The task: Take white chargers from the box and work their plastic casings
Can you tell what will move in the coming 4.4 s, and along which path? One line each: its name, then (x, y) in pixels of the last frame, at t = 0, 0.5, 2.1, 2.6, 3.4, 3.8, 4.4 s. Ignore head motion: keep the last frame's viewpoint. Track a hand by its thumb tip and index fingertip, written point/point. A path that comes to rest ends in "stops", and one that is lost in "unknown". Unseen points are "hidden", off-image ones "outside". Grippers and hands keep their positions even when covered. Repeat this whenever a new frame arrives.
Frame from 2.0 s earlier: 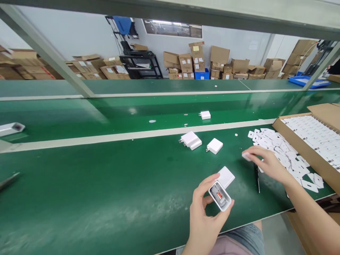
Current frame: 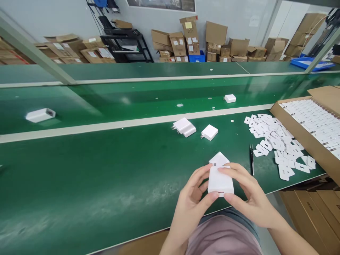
white charger body: (220, 181) (225, 178) (180, 170) stops
white charger body: (230, 98) (230, 98) (238, 137) (233, 186) (213, 195) (215, 192) (216, 188)
white slotted end cap: (221, 193) (227, 189) hidden hidden hidden hidden hidden
left hand: (216, 190)/(211, 166) (224, 187)/(215, 167) unknown
right hand: (224, 194)/(218, 172) (237, 182)/(221, 166) (233, 175)/(215, 162) (254, 129)/(259, 130) (225, 205)/(213, 198) (228, 200)/(216, 193) (226, 187)/(214, 171)

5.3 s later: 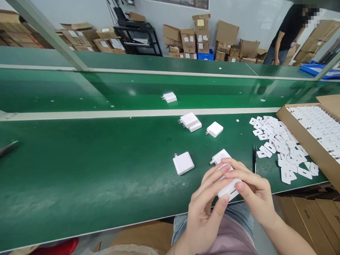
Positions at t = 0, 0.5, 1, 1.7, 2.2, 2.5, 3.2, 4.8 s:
white charger body: (228, 184) (228, 175) (229, 174) (228, 175) (233, 176) (231, 175) (226, 171) (185, 159)
white charger body: (169, 97) (169, 97) (169, 97) (169, 97) (169, 97) (169, 97) (169, 97) (241, 134)
white slotted end cap: (232, 192) (233, 188) (232, 190) (229, 192) (236, 192) (233, 191) (226, 183) hidden
left hand: (228, 197)/(236, 180) (223, 186)/(215, 165) (219, 191)/(219, 169) (216, 189)/(217, 168) (221, 190)/(223, 167) (217, 187)/(219, 166) (214, 178)/(221, 167) unknown
right hand: (234, 184)/(225, 177) (236, 181)/(229, 166) (236, 186)/(232, 186) (238, 192)/(227, 176) (246, 191)/(235, 193) (243, 187)/(226, 176) (234, 182)/(225, 163) (228, 172)/(217, 174)

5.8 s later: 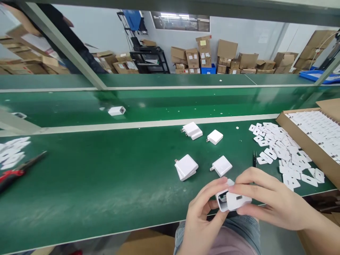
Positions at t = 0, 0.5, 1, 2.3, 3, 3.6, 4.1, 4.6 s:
white charger body: (227, 198) (225, 199) (223, 191) (218, 186) (203, 181) (186, 162) stops
white charger body: (222, 166) (222, 166) (222, 166) (222, 166) (222, 166) (220, 178) (223, 181) (227, 185)
white slotted end cap: (239, 199) (232, 202) (228, 196) (224, 195) (207, 195) hidden hidden hidden
left hand: (229, 202)/(230, 188) (227, 207)/(228, 189) (221, 200)/(223, 185) (218, 195)/(212, 177) (199, 191)/(189, 170) unknown
right hand: (240, 213)/(222, 198) (234, 212)/(218, 198) (229, 191)/(219, 173) (227, 185)/(217, 172) (224, 193)/(213, 173) (218, 184)/(214, 168) (274, 155)/(271, 151) (261, 169)/(253, 159)

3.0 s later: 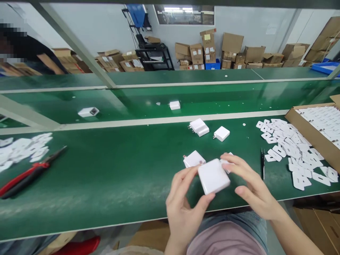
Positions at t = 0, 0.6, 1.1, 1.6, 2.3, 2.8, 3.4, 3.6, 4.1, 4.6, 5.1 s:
white charger body: (214, 176) (194, 158) stops
white charger body: (227, 161) (227, 174) (230, 178) (234, 182) (246, 214) (242, 207) (243, 207) (238, 197) (233, 193) (241, 185) (241, 186)
white slotted end cap: hidden hidden hidden (265, 162) (250, 188) (246, 181) (247, 182) (258, 174) (237, 194) (247, 196) (247, 199)
right hand: (234, 188)/(223, 168) (227, 180)/(222, 164) (283, 152)/(279, 148) (271, 166)/(263, 156) (258, 189)/(247, 178) (277, 161)/(271, 166) (255, 189)/(242, 176) (258, 183)/(251, 168) (241, 199)/(230, 181) (252, 189)/(241, 168) (269, 172)/(235, 167)

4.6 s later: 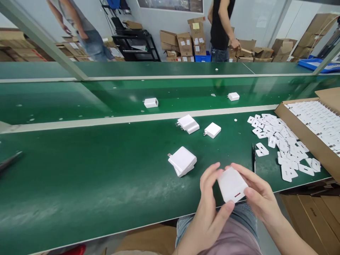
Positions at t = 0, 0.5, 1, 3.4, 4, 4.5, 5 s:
white charger body: (232, 184) (233, 185) (236, 186) hidden (207, 159) stops
white charger body: (151, 103) (151, 103) (151, 103) (221, 109) (241, 182) (238, 182) (234, 181)
left hand: (227, 200)/(223, 173) (229, 198)/(221, 174) (236, 201)/(226, 173) unknown
right hand: (243, 188)/(231, 166) (260, 169)/(225, 166) (251, 197)/(234, 169) (224, 117)/(216, 111) (246, 181)/(228, 172) (284, 132)/(277, 129) (279, 149)/(277, 138)

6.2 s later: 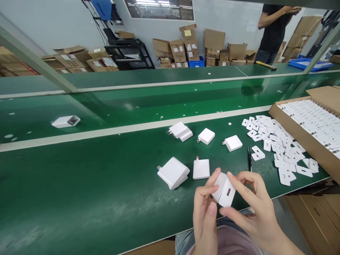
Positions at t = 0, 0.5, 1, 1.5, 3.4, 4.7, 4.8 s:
white charger body: (233, 143) (233, 143) (233, 143) (233, 143) (229, 197) (225, 200) (226, 200)
white charger body: (222, 188) (224, 193) (223, 197) (224, 195) (200, 162) stops
white slotted end cap: (228, 193) (229, 199) (227, 205) (227, 203) hidden hidden hidden
white slotted end cap: hidden hidden hidden hidden (275, 144) (230, 208) (231, 207)
left hand: (211, 198)/(216, 192) (220, 202)/(218, 199) (225, 201)/(220, 203) (224, 203)/(219, 201) (236, 202)/(224, 194) (225, 215)/(229, 201) (227, 214)/(230, 202)
right hand: (226, 200)/(228, 174) (232, 189)/(220, 173) (231, 194)/(219, 179) (226, 194)/(217, 178) (275, 146)/(272, 145) (232, 196)/(221, 184) (232, 197)/(221, 184)

